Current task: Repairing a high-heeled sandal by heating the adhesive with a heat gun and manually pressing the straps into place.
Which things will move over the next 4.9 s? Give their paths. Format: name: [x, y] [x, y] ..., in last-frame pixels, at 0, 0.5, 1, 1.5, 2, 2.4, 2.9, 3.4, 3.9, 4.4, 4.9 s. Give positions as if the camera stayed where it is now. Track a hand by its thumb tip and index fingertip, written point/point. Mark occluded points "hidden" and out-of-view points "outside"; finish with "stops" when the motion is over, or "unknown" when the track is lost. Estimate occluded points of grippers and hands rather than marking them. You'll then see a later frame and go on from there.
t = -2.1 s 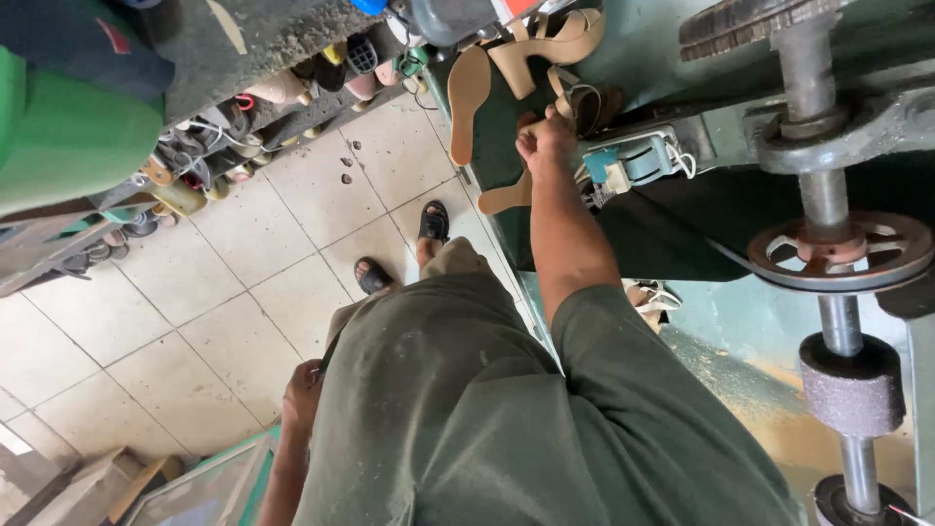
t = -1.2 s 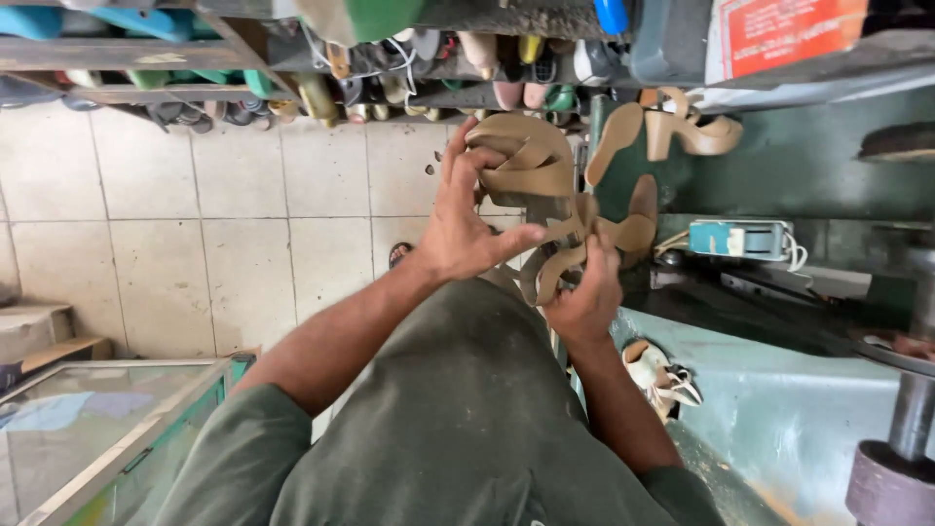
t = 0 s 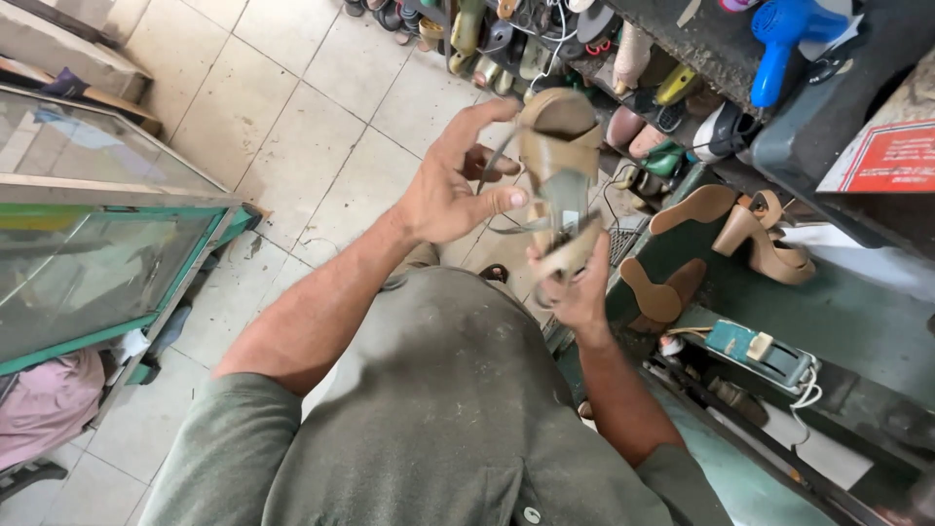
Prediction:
tan high-heeled sandal: [561, 175] [468, 200] [442, 225] [419, 215] [464, 113] [458, 117] [415, 106] [445, 118] [447, 121] [437, 118] [446, 124]
left hand: [532, 197]/[513, 103] [485, 182]/[474, 101] [452, 211]/[470, 139] [434, 207]/[451, 183] [473, 208]/[465, 187] [423, 215]/[433, 187] [463, 145]/[459, 165] [474, 154]/[457, 173] [460, 165]/[438, 186] [455, 181]/[424, 188] [462, 176]/[421, 185]
right hand: [529, 276]/[566, 227] [533, 227]/[528, 203] [484, 181]/[495, 184] [495, 211]/[476, 156] [487, 177]/[535, 154] [489, 175]/[531, 153] [465, 192]/[501, 152] [501, 138]/[463, 121] [500, 132]/[472, 129] stops

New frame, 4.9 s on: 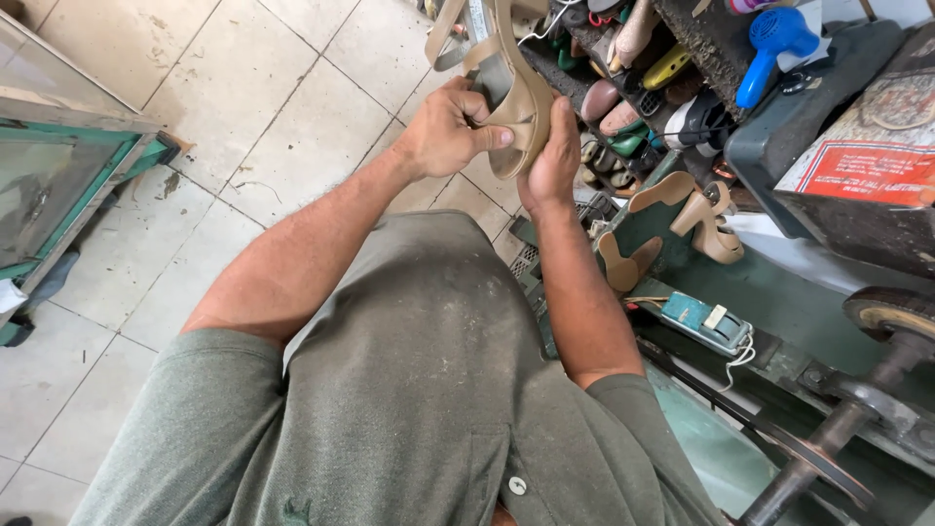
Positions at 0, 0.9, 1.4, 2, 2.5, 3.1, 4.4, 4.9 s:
tan high-heeled sandal: [507, 76] [509, 70] [503, 75] [511, 67] [524, 114] [503, 150] [498, 176] [493, 175]
left hand: [512, 137]/[468, 139] [467, 47]/[443, 36] [455, 38]/[430, 35] [520, 119]/[507, 128] [530, 89]/[503, 50] [507, 89]/[477, 78] [508, 151]/[503, 96] [505, 155]/[500, 131]
right hand: [567, 99]/[532, 83] [579, 126]/[562, 106] [578, 120]/[555, 109] [574, 109]/[555, 93] [584, 102]/[562, 57] [560, 87]/[544, 71] [548, 99]/[534, 89] [534, 99]/[524, 99]

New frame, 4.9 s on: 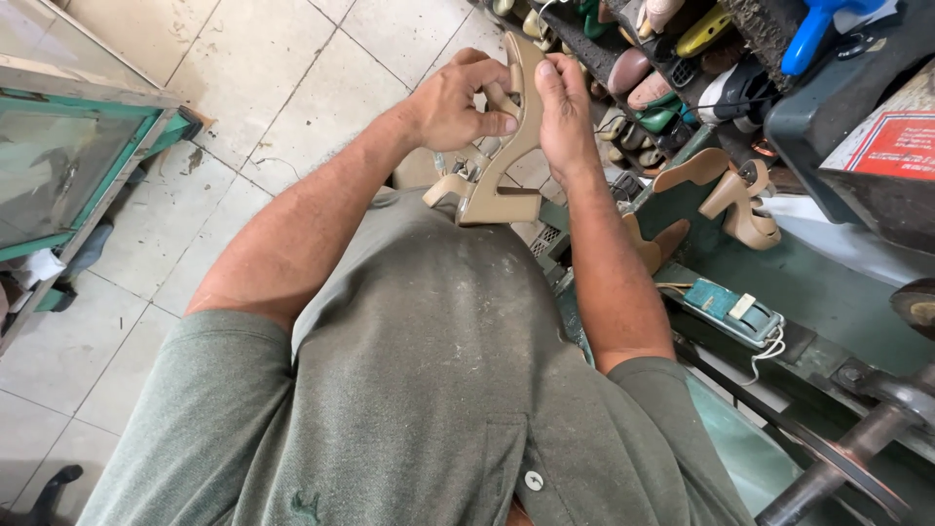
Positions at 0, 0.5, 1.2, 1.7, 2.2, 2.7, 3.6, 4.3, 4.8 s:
tan high-heeled sandal: [501, 150] [490, 142] [482, 90] [486, 73] [489, 68] [477, 82] stops
blue heat gun: [815, 22] [815, 22] [815, 22] outside [694, 19] [579, 6] [551, 4] [555, 10] [560, 5]
left hand: [514, 129]/[509, 102] [499, 106]/[484, 106] [477, 56]/[465, 55] [467, 49]/[464, 44] [481, 42]/[467, 47] [478, 47]/[463, 53] [477, 40]/[467, 46] stops
right hand: [547, 65]/[537, 66] [531, 58]/[516, 52] [728, 60]/[750, 60] [779, 42]/[796, 37] [665, 99]/[655, 66] [594, 75]/[593, 81] [579, 56]/[577, 42] [587, 57]/[582, 47] [589, 55]/[586, 46]

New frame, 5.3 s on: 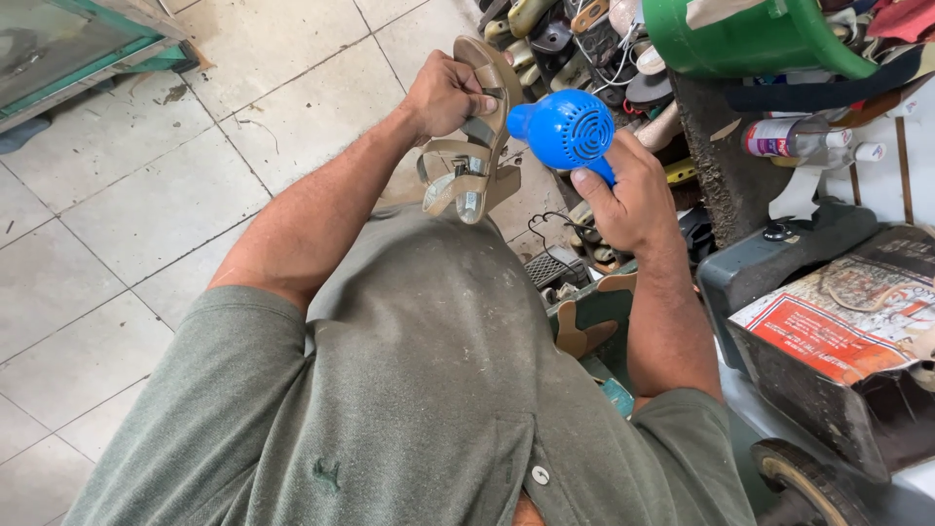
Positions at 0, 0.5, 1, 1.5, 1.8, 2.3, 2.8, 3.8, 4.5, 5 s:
tan high-heeled sandal: [482, 139] [472, 141] [466, 144] [514, 151] [529, 157] [550, 141] [549, 140] [539, 153] [544, 149] [567, 170]
blue heat gun: [567, 131] [548, 126] [545, 125] [638, 152] [669, 158] [700, 146] [691, 146] [727, 160] [760, 171] [791, 178]
left hand: [494, 104]/[477, 110] [484, 108]/[467, 112] [481, 112]/[464, 115] [531, 119]/[518, 124] [549, 128]/[537, 133] [571, 113]/[550, 119] [569, 114]/[555, 117] [562, 123]/[551, 117] [557, 120]/[545, 115] [569, 133]/[561, 138]
right hand: [580, 170]/[578, 161] [565, 169]/[563, 159] [557, 173]/[558, 167] [629, 188]/[618, 177] [653, 191]/[638, 180] [680, 184]/[658, 166] [674, 188]/[656, 177] [669, 187]/[663, 174] [705, 190]/[720, 190] [739, 173]/[773, 164]

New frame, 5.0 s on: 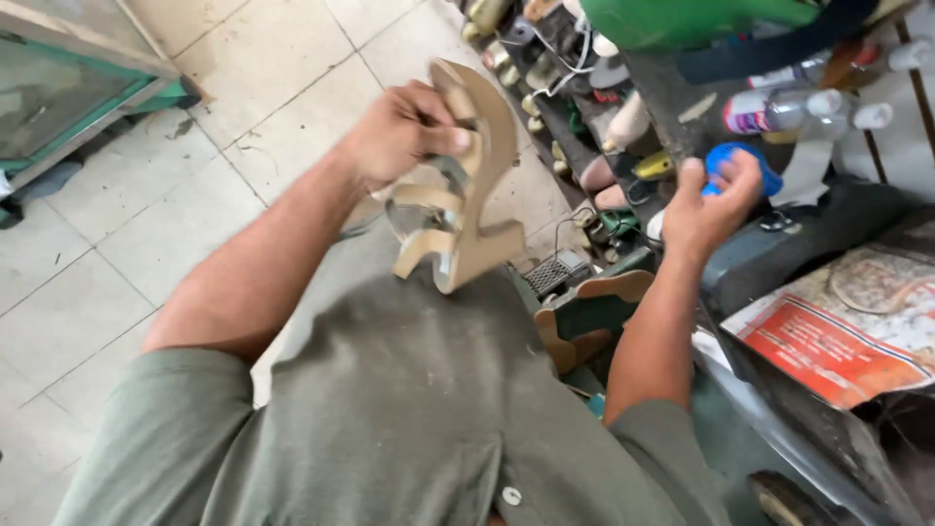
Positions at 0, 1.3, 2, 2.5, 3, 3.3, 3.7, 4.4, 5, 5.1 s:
tan high-heeled sandal: [470, 183] [385, 198] [397, 198] [391, 196] [381, 194] [381, 192] [383, 198] [363, 195] [362, 193] [362, 186]
blue heat gun: [739, 169] [685, 173] stops
left hand: [468, 142]/[456, 149] [401, 186]/[383, 166] [417, 188]/[405, 155] [411, 183]/[402, 152] [386, 176]/[390, 159] [384, 173]/[383, 156] [386, 179]/[384, 163] [358, 189]/[351, 170] [364, 213]/[355, 165] [361, 210]/[369, 155]
right hand: [696, 166]/[735, 153] [422, 175]/[423, 99] [434, 182]/[442, 104] [428, 188]/[433, 95] [401, 181]/[411, 95] [406, 173]/[411, 91] [411, 172]/[414, 98] [372, 226]/[410, 135] [361, 215]/[394, 124] [356, 215]/[402, 129]

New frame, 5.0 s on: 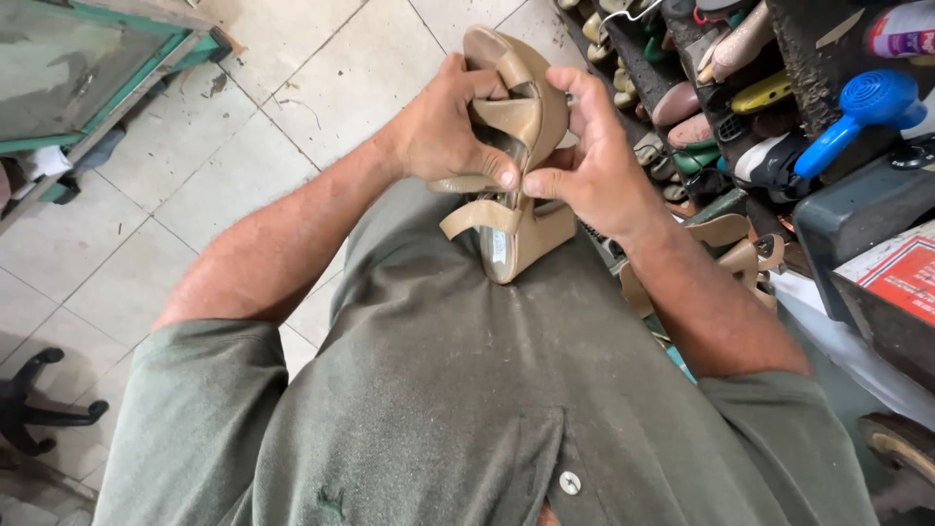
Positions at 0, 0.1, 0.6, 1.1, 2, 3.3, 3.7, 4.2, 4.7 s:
tan high-heeled sandal: [511, 158] [514, 151] [534, 102] [497, 149] [468, 148] [502, 229] [398, 342] [216, 433] [176, 480]
left hand: [519, 180]/[492, 125] [515, 177]/[508, 114] [495, 95]/outside [509, 76]/[506, 7] [466, 135]/[465, 80] [473, 230]/[499, 169] [285, 234]/[348, 204] [182, 385]/[263, 389] [176, 446]/[213, 444]
right hand: [517, 183]/[548, 78] [525, 186]/[559, 83] [564, 126]/[570, 84] [548, 79]/[530, 37] [497, 179]/[502, 159] [447, 298]/[486, 310] [350, 426]/[363, 429] [206, 495]/[212, 484] outside

